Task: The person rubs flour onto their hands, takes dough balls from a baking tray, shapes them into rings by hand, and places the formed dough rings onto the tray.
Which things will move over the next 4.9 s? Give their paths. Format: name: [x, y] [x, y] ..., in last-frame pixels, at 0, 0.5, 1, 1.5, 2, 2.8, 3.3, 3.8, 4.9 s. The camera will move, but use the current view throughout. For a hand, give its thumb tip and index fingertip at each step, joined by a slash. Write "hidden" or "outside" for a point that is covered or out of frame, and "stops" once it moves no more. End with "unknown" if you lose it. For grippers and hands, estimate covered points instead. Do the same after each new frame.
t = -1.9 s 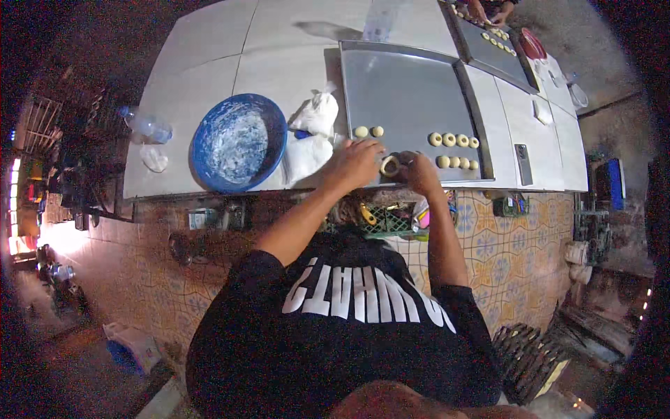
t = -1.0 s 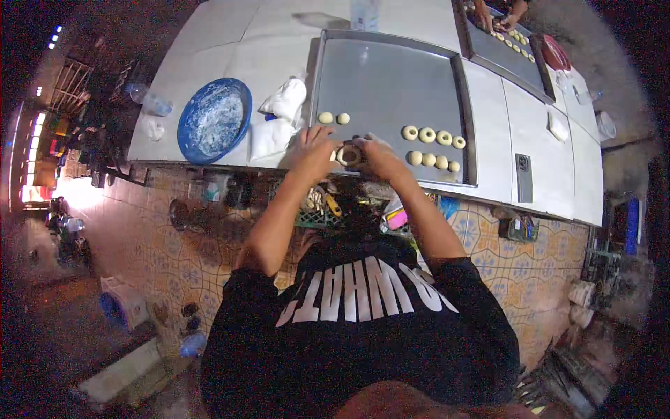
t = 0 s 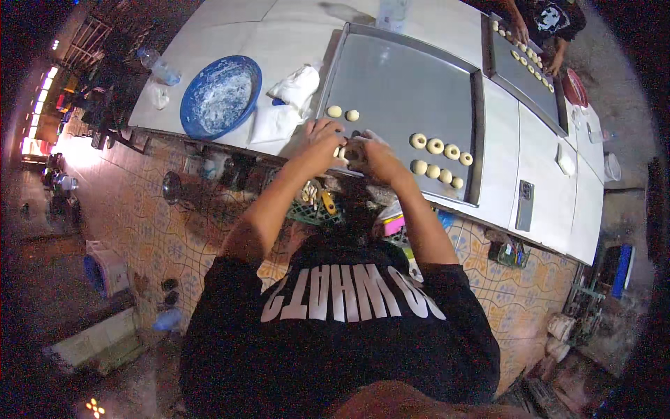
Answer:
left hand: [341, 164]/[343, 144] [338, 161]/[340, 147] [338, 162]/[341, 145] [330, 150]/[330, 134] [333, 151]/[335, 138] [339, 160]/[343, 143] [339, 165]/[344, 146] [344, 168]/[343, 147] [336, 164]/[342, 144]

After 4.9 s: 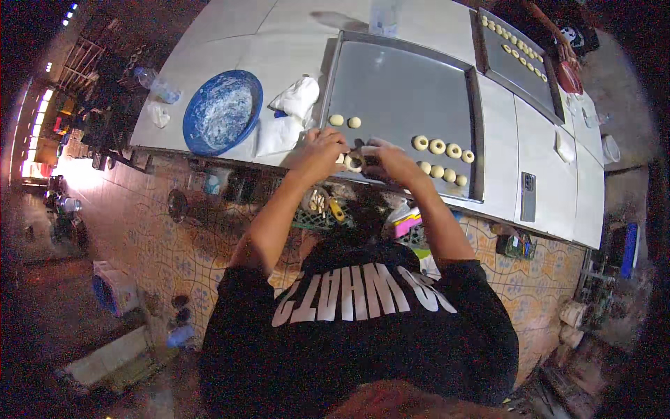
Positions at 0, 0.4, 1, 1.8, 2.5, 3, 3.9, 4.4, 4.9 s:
left hand: [342, 171]/[346, 152] [346, 170]/[349, 151] [347, 160]/[348, 152] [330, 154]/[334, 137] [349, 173]/[350, 164] [349, 167]/[349, 156] [353, 160]/[353, 151] [395, 169]/[397, 154] [420, 177]/[425, 161]
right hand: [369, 169]/[358, 155] [365, 165]/[360, 156] [364, 160]/[365, 152] [350, 163]/[350, 149] [371, 169]/[361, 162] [369, 169]/[364, 162] [360, 163]/[365, 157] [422, 167]/[424, 164] [461, 202]/[460, 202]

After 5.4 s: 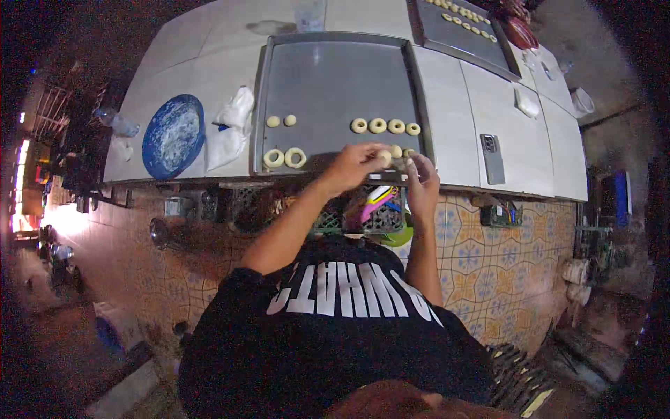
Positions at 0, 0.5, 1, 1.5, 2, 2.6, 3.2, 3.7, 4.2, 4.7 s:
dough ball shaped into a ring: [384, 158] [378, 157] [368, 154] [351, 150] hidden hidden hidden hidden hidden hidden
left hand: [384, 161]/[387, 150] [328, 135]/[348, 129] [273, 127]/[293, 87] [363, 172]/[375, 81] [334, 136]/[350, 72] [370, 190]/[387, 112] [404, 165]/[402, 107] [426, 201]/[439, 136] [411, 176]/[423, 121] [348, 129]/[345, 84]
right hand: [407, 163]/[409, 156] [338, 136]/[342, 112] [286, 178]/[288, 115] [404, 126]/[383, 76] [359, 124]/[375, 78] [408, 144]/[382, 92] [447, 163]/[416, 116] [469, 182]/[445, 122] [448, 158]/[419, 125] [376, 191]/[370, 135]

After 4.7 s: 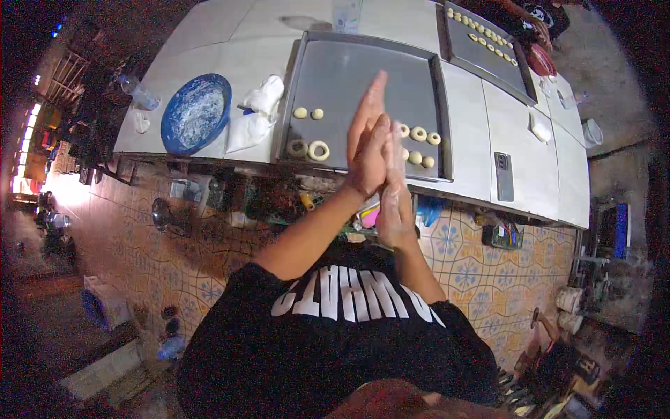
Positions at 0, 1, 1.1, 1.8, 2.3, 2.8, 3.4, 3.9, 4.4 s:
dough ball shaped into a ring: hidden hidden hidden hidden hidden [282, 141] [282, 147] [287, 150] [293, 166]
left hand: [386, 124]/[385, 84] [330, 156]/[336, 93] [351, 179]/[364, 107] [337, 144]/[347, 75] [335, 140]/[346, 96] [262, 116]/[282, 90] [253, 124]/[278, 91] [243, 120]/[288, 92] [254, 121]/[294, 104]
right hand: [406, 187]/[401, 135] [365, 158]/[344, 111] [379, 139]/[362, 101] [384, 130]/[358, 88] [366, 114]/[357, 67] [295, 177]/[287, 145] [290, 175]/[290, 150] [288, 176]/[291, 152] [289, 181]/[292, 154]

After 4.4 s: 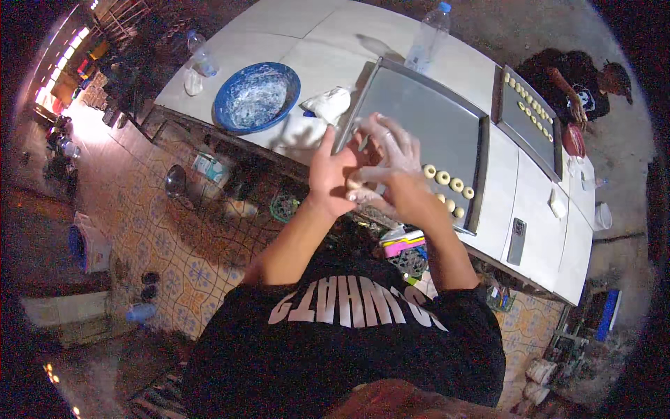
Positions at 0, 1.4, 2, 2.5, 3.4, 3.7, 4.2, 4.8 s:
dough ball shaped into a ring: [354, 182] [386, 163] [395, 169] [423, 191] [426, 189] [428, 186] [429, 185] [418, 180]
left hand: [327, 127]/[370, 125] [380, 166]/[378, 157] [391, 171]/[391, 163] [415, 178]/[424, 187] [420, 193]/[421, 184] [423, 189]/[424, 181] [423, 187]/[425, 180] [413, 181]/[414, 175]
right hand: [351, 196]/[359, 171] [385, 170]/[378, 165] [393, 177]/[391, 168] [419, 199]/[429, 183] [422, 196]/[424, 185] [422, 190]/[423, 183] [421, 190]/[423, 181] [417, 190]/[416, 178]

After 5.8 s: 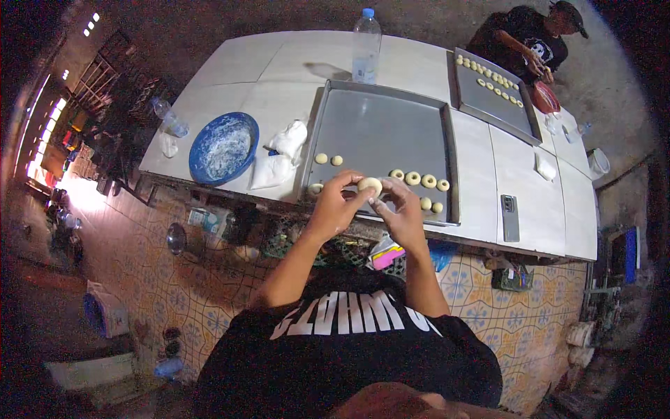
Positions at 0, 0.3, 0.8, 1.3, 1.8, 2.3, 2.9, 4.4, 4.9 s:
dough ball shaped into a ring: [370, 186] [367, 193] [368, 192] [371, 182] [385, 182] [373, 179] stops
left hand: [371, 192]/[367, 184] [371, 199]/[374, 191] [363, 194]/[370, 190] [354, 197]/[365, 184] [371, 207]/[375, 183] [368, 191]/[369, 183] [360, 180]/[363, 164] [348, 171]/[362, 160] [369, 192]/[368, 183]
right hand: [372, 199]/[374, 184] [371, 203]/[373, 191] [373, 197]/[375, 183] [365, 197]/[372, 181] [382, 186]/[385, 181] [376, 190]/[375, 181] [394, 184]/[375, 183] [396, 184]/[383, 164] [377, 192]/[375, 189]

